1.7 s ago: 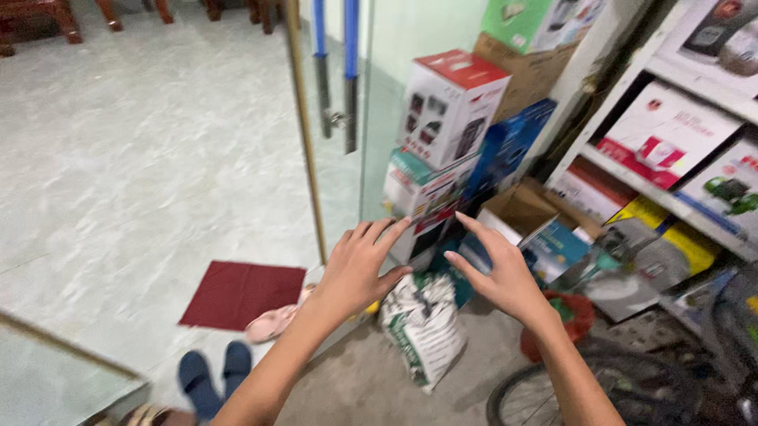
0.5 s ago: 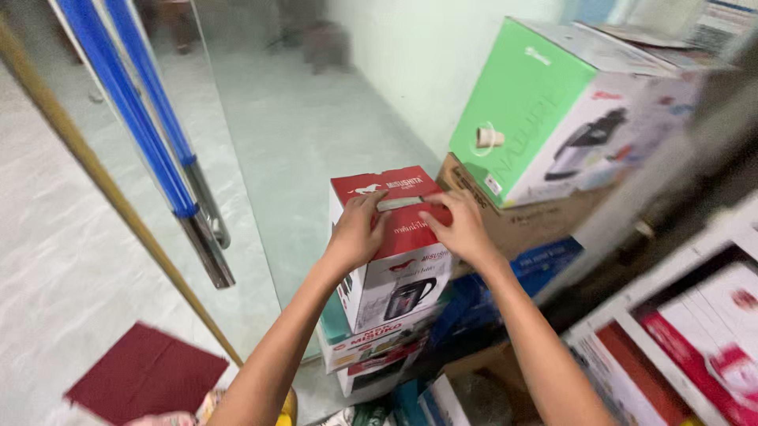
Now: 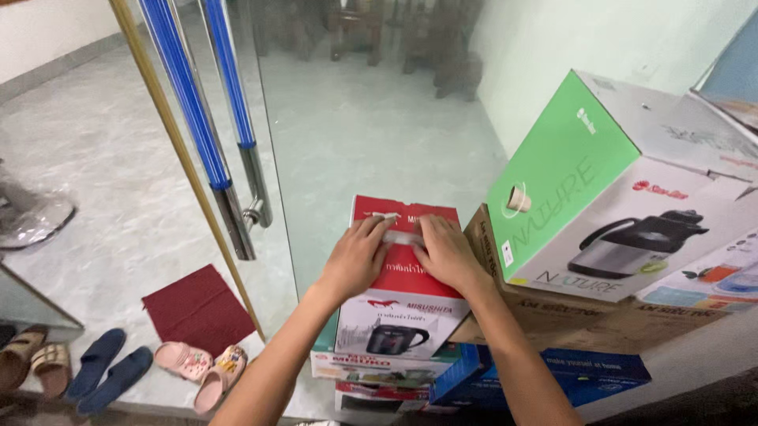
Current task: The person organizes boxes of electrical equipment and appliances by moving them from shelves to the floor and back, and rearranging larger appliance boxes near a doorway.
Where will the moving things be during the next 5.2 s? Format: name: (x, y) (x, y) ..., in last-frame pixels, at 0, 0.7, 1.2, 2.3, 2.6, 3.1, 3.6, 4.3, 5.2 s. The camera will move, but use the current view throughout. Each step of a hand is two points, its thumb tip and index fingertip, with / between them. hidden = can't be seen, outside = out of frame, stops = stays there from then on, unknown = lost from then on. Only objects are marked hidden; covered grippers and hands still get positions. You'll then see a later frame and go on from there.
red and white kettle box: (400, 275) (391, 302) outside outside outside outside outside outside outside
left hand: (385, 246)/(391, 218) (380, 238)/(377, 226) (155, 335)/(139, 328) outside outside outside outside outside outside
right hand: (412, 244)/(419, 224) (418, 232)/(415, 215) (215, 306)/(209, 292) outside outside outside outside outside outside

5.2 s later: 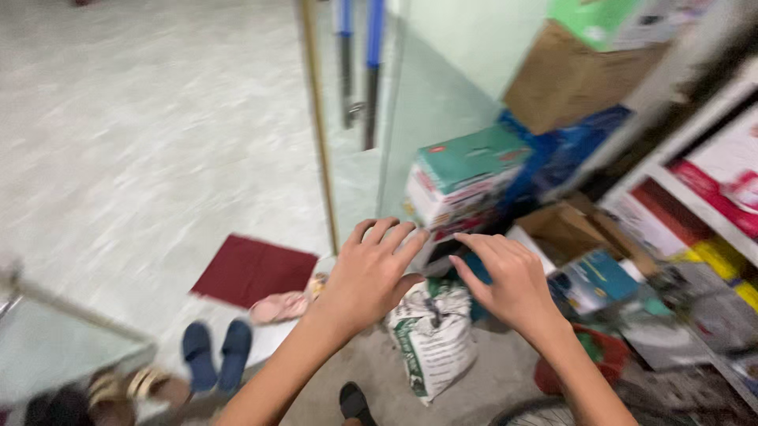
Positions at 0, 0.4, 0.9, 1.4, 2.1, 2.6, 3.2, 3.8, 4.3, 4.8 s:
teal and white blender box: (467, 180) (467, 180) (467, 180) (449, 192) (449, 191) (416, 229) (280, 381) outside outside hidden
left hand: (420, 283)/(424, 235) (469, 203)/(475, 169) (491, 175)/(489, 169) (475, 163)/(464, 163) (473, 148)/(463, 164) (424, 164)/(426, 195) (246, 374)/(280, 392) outside unknown
right hand: (455, 261)/(461, 238) (518, 200)/(527, 186) (525, 186)/(522, 192) (503, 182)/(495, 185) (512, 177)/(497, 181) (479, 185)/(479, 193) (297, 371)/(279, 367) outside unknown

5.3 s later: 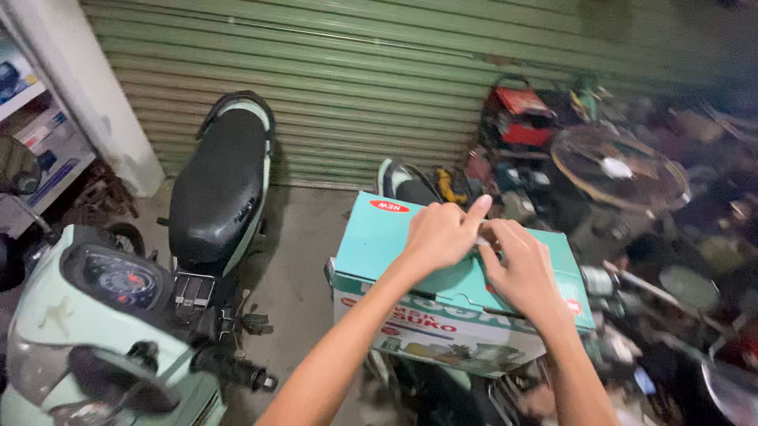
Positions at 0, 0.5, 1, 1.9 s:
teal and white blender box: (457, 282) (387, 157) (330, 80) (376, 123)
left hand: (490, 199)/(465, 237) (405, 84)/(392, 123) (345, 46)/(345, 81) (378, 131)/(378, 131)
right hand: (482, 241)/(484, 229) (404, 120)/(403, 109) (346, 60)/(342, 51) (387, 119)/(397, 109)

